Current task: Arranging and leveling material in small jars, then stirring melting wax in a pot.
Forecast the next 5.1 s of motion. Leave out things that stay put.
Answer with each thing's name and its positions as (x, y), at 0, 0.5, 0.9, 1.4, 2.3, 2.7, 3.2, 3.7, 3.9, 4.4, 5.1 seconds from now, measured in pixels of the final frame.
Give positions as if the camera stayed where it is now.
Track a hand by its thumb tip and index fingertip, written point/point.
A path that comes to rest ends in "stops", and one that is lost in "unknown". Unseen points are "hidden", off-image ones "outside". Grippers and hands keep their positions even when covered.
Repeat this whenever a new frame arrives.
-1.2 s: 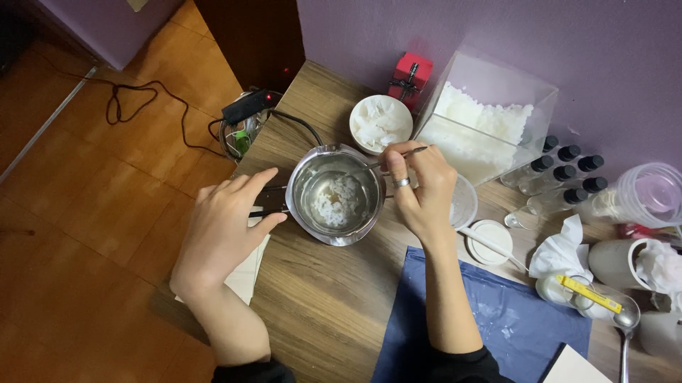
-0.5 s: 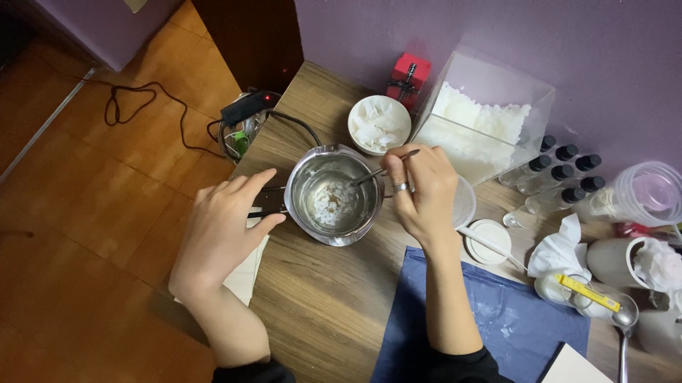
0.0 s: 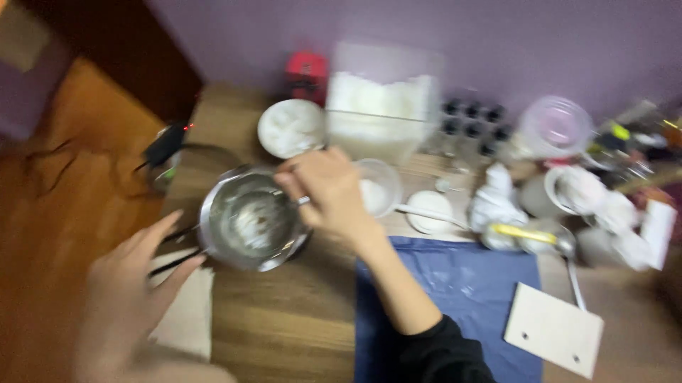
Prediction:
thin metal stirring spoon: (286, 173) (276, 184) (277, 186) (271, 185) (272, 188) (272, 184) (276, 183) (268, 191) (280, 175) (279, 187) (269, 190)
left hand: (199, 260)/(179, 214) (200, 258)/(174, 212) (207, 255)/(183, 213) (211, 247)/(192, 207) stops
right hand: (282, 177)/(281, 177) (274, 175)/(280, 180) (277, 174)/(279, 173) (276, 173)/(280, 178) (269, 177)/(278, 189) (276, 166)/(287, 181) (281, 164)/(295, 186) (270, 175)/(280, 195) (283, 161)/(291, 186) (282, 174)/(288, 191) (268, 179)/(275, 190)

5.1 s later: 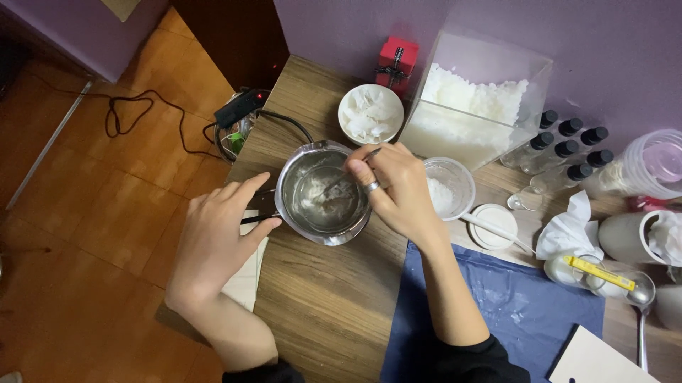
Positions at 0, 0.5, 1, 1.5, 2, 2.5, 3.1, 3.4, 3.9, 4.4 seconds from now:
thin metal stirring spoon: (351, 173) (374, 177) (360, 171) (365, 173) (371, 163) (365, 165) (356, 167) (362, 162) (353, 166) (361, 162)
right hand: (354, 163)/(354, 175) (380, 161)/(382, 189) (369, 154)/(378, 181) (371, 156)/(367, 176) (387, 145)/(378, 164) (378, 151)/(377, 175) (368, 150)/(364, 168) (376, 147)/(373, 170) (365, 153)/(362, 173) (374, 148)/(371, 169)

